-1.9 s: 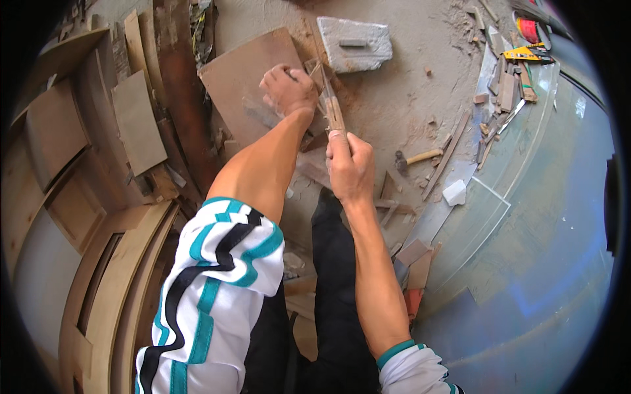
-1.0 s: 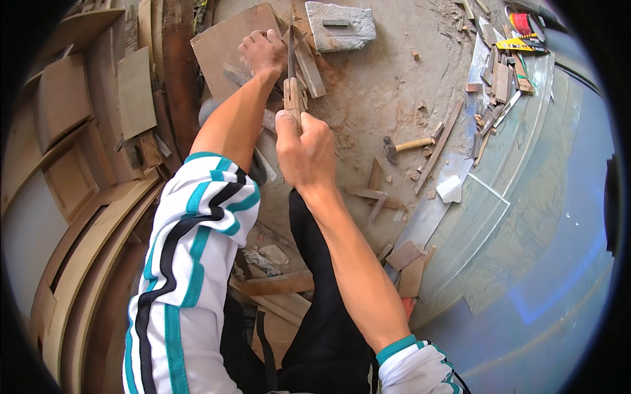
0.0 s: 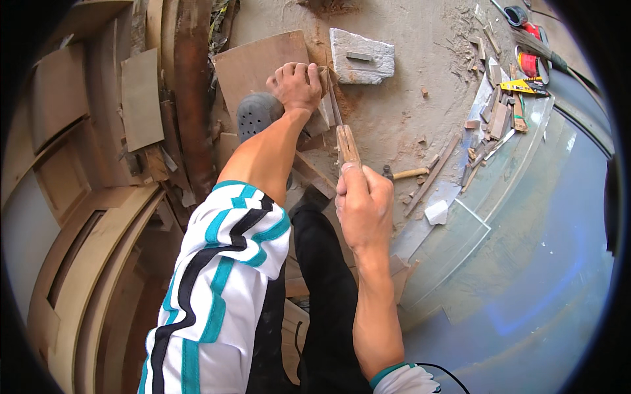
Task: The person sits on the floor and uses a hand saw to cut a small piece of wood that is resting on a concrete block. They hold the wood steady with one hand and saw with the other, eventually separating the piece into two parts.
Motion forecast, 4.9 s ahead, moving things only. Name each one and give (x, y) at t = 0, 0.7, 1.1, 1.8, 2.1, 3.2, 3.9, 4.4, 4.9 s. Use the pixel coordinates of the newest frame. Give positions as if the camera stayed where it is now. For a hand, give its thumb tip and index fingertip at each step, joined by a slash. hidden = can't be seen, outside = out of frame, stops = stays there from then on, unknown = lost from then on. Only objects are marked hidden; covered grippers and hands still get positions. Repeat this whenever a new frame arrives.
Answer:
hand saw with wooden handle: (337, 116) (345, 123) (344, 122) (332, 127) (333, 120) (328, 143) (330, 70) (331, 71) (324, 99)
angled wooden frame of joined slats: (304, 156) (300, 138) (300, 139) (304, 148) (305, 151) (305, 146) (296, 143) (287, 143) (285, 135)
left hand: (313, 67)/(308, 68) (319, 66)/(309, 64) (318, 64)/(307, 63) (309, 57)/(303, 62) (306, 63)/(302, 61) (305, 65)/(303, 60) (307, 67)/(303, 62) (304, 64)/(300, 60) (302, 64)/(298, 59)
right hand: (347, 165)/(341, 193) (354, 149)/(354, 173) (360, 151)/(355, 168) (330, 179)/(331, 196) (333, 175)/(336, 196) (328, 193)/(326, 220) (324, 107)/(321, 127) (319, 110)/(315, 132) (317, 155)/(311, 169)

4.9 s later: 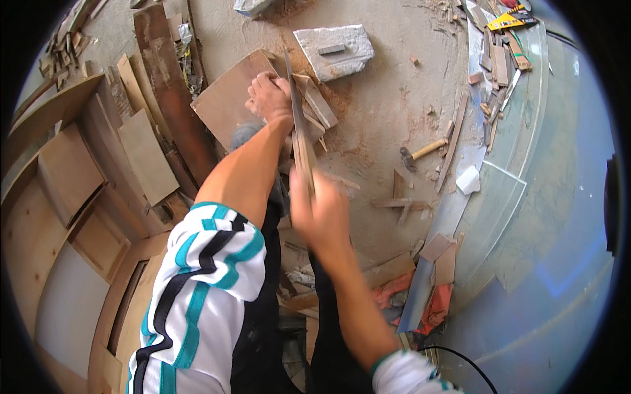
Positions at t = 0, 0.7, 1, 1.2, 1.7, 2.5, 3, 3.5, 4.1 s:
hand saw with wooden handle: (298, 116) (306, 107) (313, 177) (301, 84) (301, 85) (319, 161) (306, 99) (304, 83) (302, 103)
right hand: (307, 176)/(309, 188) (310, 150)/(312, 164) (307, 224)/(310, 231) (301, 134)/(305, 151) (304, 139)/(310, 159) (316, 202)/(319, 214) (301, 144)/(309, 157) (302, 125)/(308, 144) (296, 157)/(307, 168)

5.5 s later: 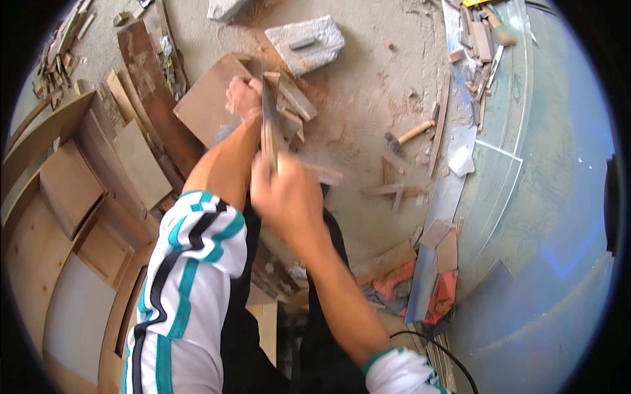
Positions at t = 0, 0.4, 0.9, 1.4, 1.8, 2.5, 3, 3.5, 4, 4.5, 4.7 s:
hand saw with wooden handle: (267, 113) (262, 95) (270, 129) (285, 156) (276, 115) (279, 109) (278, 103) (259, 81) (258, 85) (258, 89) (281, 154)
angled wooden frame of joined slats: (258, 153) (305, 169) (263, 154) (263, 151) (263, 148) (265, 151) (267, 149) (269, 166) (288, 154) (294, 151) (291, 146)
left hand: (249, 80)/(245, 79) (250, 74)/(245, 74) (251, 82)/(247, 81) (250, 82)/(246, 82) (247, 84)/(242, 83) (246, 80)/(241, 81) (248, 82)/(243, 82) (249, 76)/(245, 74) (261, 79)/(257, 78) stops
right hand: (263, 161)/(274, 177) (251, 118)/(260, 137) (273, 176)/(278, 184) (296, 199)/(302, 212) (289, 171)/(296, 181) (299, 164)/(306, 164) (296, 156)/(305, 163) (262, 110)/(273, 127) (265, 108)/(281, 123) (280, 110)/(295, 135) (297, 182)/(306, 209)

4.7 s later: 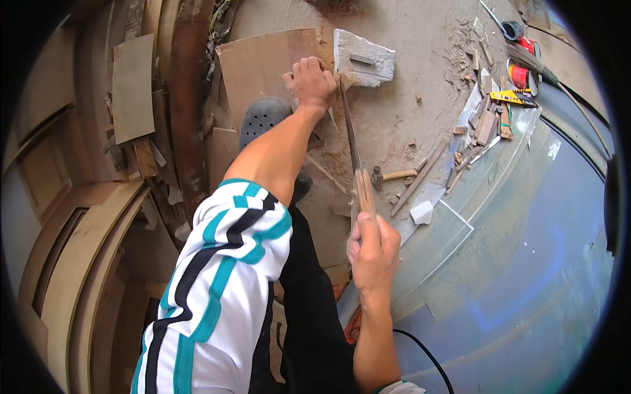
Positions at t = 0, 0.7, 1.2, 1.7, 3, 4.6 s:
hand saw with wooden handle: (355, 158) (348, 80) (347, 95) (345, 115) (356, 170) (350, 124)
angled wooden frame of joined slats: (314, 146) (310, 148) (304, 149) (305, 149) (304, 150) (302, 159)
right hand: (363, 190)/(353, 215) (350, 113)/(339, 137) (349, 137)/(339, 158) (342, 154)/(333, 167) (357, 210)/(348, 221) (341, 158)/(333, 172)

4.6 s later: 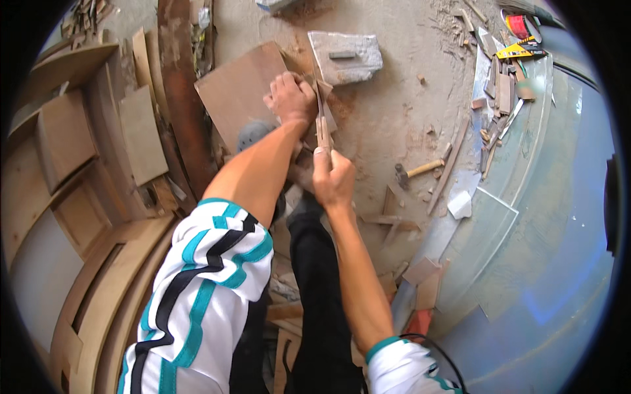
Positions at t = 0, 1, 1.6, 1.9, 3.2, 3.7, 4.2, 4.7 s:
hand saw with wooden handle: (320, 110) (327, 164) (350, 164) (398, 153) (384, 189) (383, 132) (363, 157) (363, 157)
angled wooden frame of joined slats: (300, 160) (289, 146) (287, 148) (285, 148) (320, 210) (338, 194) (328, 174) (326, 178)
left hand: (300, 76)/(298, 73) (293, 76)/(291, 74) (292, 74)/(291, 72) (317, 73)/(299, 70) (283, 133)/(306, 150) (310, 131)/(330, 135) (322, 106)/(340, 121) (336, 117)/(348, 140)
right hand: (319, 149)/(320, 165) (328, 216)/(328, 220) (355, 215)/(355, 225) (388, 183)/(383, 193) (377, 202)/(380, 204) (378, 171)/(385, 163) (358, 139)/(361, 134) (351, 159)/(344, 152)

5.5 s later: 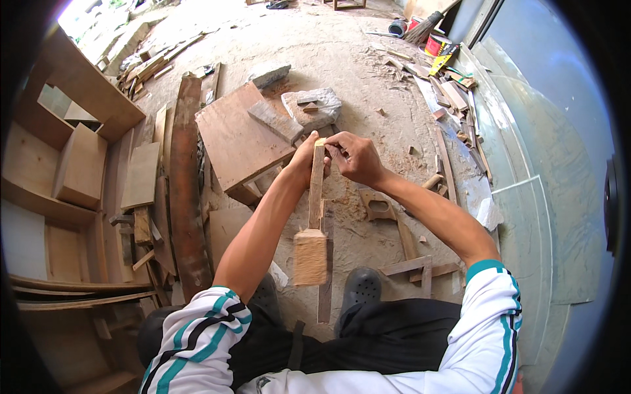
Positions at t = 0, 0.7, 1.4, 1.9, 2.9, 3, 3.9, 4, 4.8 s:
angled wooden frame of joined slats: (315, 209) (294, 208) (229, 146) (239, 132) (240, 121) (241, 121) (247, 109) (248, 108) (256, 104)
short flat wooden plank: (275, 120) (275, 120) (287, 139) (276, 144) (281, 150) (281, 150) (283, 153) (282, 152) (290, 149)
left hand: (315, 130)/(328, 143) (243, 114)/(269, 127) (176, 91)/(194, 101) (207, 67)/(213, 83) (257, 48)/(247, 62) (260, 48)/(251, 63) (267, 138)/(270, 117) (269, 137)/(272, 116) (280, 125)/(279, 107)
right hand: (331, 146)/(330, 143) (331, 132)/(334, 147) (286, 151)/(303, 133) (298, 153)/(320, 144) (286, 150)/(302, 138) (282, 154)/(301, 137) (275, 166)/(303, 153) (274, 167)/(301, 155) (288, 170)/(309, 156)

